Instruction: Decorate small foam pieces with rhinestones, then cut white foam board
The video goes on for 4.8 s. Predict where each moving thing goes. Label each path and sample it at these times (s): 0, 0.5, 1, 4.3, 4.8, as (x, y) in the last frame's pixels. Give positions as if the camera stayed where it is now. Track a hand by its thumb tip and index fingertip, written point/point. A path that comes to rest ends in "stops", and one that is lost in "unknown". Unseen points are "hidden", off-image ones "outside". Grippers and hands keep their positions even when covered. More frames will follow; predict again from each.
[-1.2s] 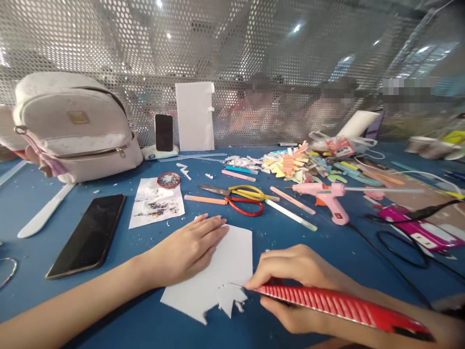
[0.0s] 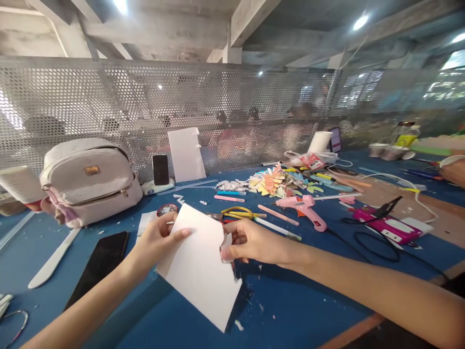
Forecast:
red utility knife: (266, 237) (282, 236) (258, 234) hidden (269, 272)
white foam board with jagged edge: (201, 265) (165, 286) (174, 270) stops
small white foam cutout: (226, 248) (244, 252) (232, 273) hidden (235, 279)
left hand: (194, 225)/(187, 227) (186, 246)/(186, 238) (219, 280)/(222, 282) unknown
right hand: (216, 261)/(215, 249) (239, 255)/(227, 247) (255, 242)/(250, 239) unknown

